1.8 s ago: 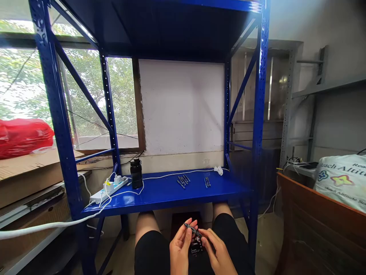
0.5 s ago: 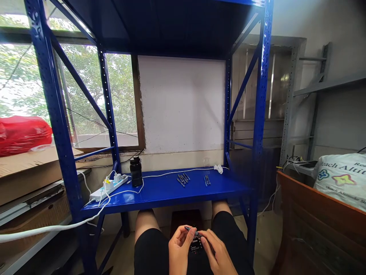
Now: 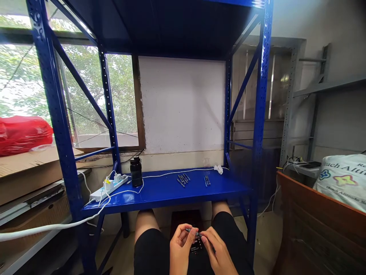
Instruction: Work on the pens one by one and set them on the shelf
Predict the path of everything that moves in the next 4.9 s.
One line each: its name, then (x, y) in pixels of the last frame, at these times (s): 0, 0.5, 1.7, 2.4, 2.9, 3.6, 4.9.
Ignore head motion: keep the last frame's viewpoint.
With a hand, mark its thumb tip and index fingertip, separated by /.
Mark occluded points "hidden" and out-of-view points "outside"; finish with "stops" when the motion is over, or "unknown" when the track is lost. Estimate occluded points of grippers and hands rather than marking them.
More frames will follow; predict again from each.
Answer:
left hand: (195, 230)/(194, 230) (196, 230)/(196, 233) (185, 225)/(187, 231) (184, 225)/(186, 229) (181, 225)/(183, 229) (195, 229)/(195, 233) (195, 230)/(197, 232)
right hand: (204, 238)/(198, 240) (203, 240)/(198, 235) (208, 236)/(201, 232) (208, 236)/(201, 232) (208, 236)/(203, 232) (205, 240)/(204, 242) (205, 240)/(201, 243)

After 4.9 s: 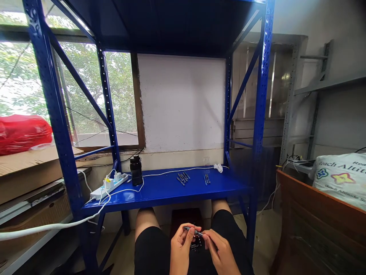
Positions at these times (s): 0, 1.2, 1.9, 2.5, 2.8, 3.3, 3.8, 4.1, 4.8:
gray retractable pen: (195, 232) (194, 231) (193, 233) (194, 233) (194, 233) (200, 229) (220, 208) (222, 207) (211, 222)
left hand: (194, 228)/(196, 229) (191, 226)/(193, 224) (190, 226)/(193, 224) (190, 226)/(194, 225) (189, 226)/(194, 225) (190, 225)/(194, 221) (179, 223)/(188, 224) (179, 224)/(188, 226) (199, 234)/(198, 224)
right hand: (204, 238)/(200, 241) (204, 237)/(201, 245) (203, 238)/(202, 247) (204, 236)/(203, 252) (205, 234)/(204, 251) (209, 227)/(206, 233) (227, 191)/(227, 203) (230, 190)/(231, 202) (222, 204)/(222, 221)

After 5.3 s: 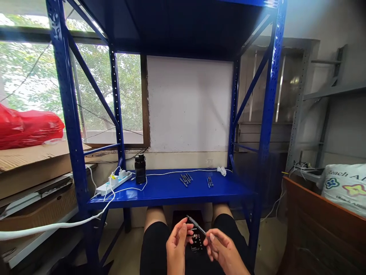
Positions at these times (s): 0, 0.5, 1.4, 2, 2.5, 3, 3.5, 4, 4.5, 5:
gray retractable pen: (198, 227) (216, 182) stops
gray retractable pen: (184, 182) (184, 182) (183, 183) (190, 178) (181, 223) (192, 228) (201, 223) (197, 227) stops
left hand: (185, 226)/(188, 220) (187, 228)/(193, 230) (185, 232)/(191, 238) (185, 230)/(191, 236) (176, 228)/(178, 218) (188, 226)/(189, 222) (193, 219)/(197, 214) (189, 224)/(188, 220) stops
right hand: (212, 236)/(206, 237) (217, 185)/(215, 183) (182, 188)/(184, 187) (196, 187)/(195, 187) (195, 231)/(195, 231) (198, 237)/(192, 242) (205, 232)/(200, 239) (202, 235)/(201, 246) (202, 233)/(201, 235) (204, 231)/(200, 238)

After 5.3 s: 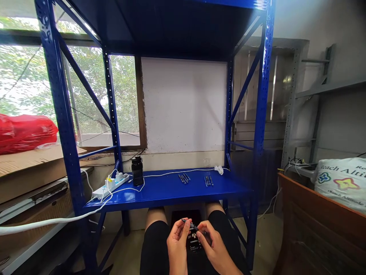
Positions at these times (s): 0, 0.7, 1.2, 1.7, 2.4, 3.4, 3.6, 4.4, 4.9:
gray retractable pen: (192, 225) (194, 226) (195, 226) (191, 223) (187, 220) (187, 223) (188, 222) (194, 224) (194, 224)
left hand: (189, 222)/(188, 220) (191, 222)/(191, 221) (193, 224)/(191, 220) (192, 223)/(189, 219) (183, 220)/(181, 219) (183, 220)/(181, 217) (186, 220)/(184, 218) (196, 224)/(193, 222) (197, 224)/(194, 223)
right hand: (198, 233)/(196, 232) (200, 231)/(196, 237) (200, 231)/(193, 232) (199, 231)/(199, 233) (208, 227)/(198, 219) (201, 230)/(198, 229) (202, 230)/(198, 229) (199, 232)/(198, 233) (200, 233)/(195, 232)

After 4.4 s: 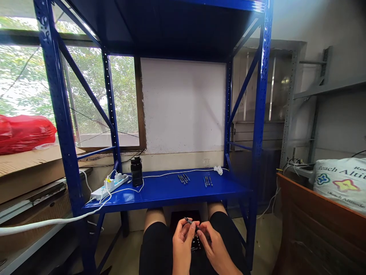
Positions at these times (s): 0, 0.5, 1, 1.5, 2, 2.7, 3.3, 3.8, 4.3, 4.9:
right hand: (199, 232)/(197, 233) (199, 233)/(194, 232) (200, 233)/(197, 235) (199, 234)/(199, 236) (199, 233)/(195, 237) (198, 235)/(192, 236) (197, 236)/(194, 240) (198, 235)/(193, 232) (198, 234)/(195, 242) (198, 234)/(196, 238)

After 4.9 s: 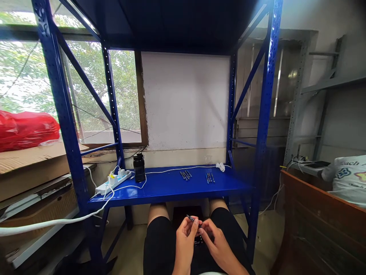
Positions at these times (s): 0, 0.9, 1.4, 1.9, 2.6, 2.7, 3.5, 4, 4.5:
gray retractable pen: (195, 221) (188, 219) (187, 218) (186, 218) (195, 222) (196, 221) (196, 221) (197, 224) (195, 221)
left hand: (199, 220)/(199, 220) (188, 216)/(189, 214) (184, 215)/(184, 213) (182, 216)/(182, 213) (198, 220)/(199, 218) (201, 221)/(201, 219) (197, 219)/(197, 216) (192, 217)/(192, 214) (188, 216)/(188, 213)

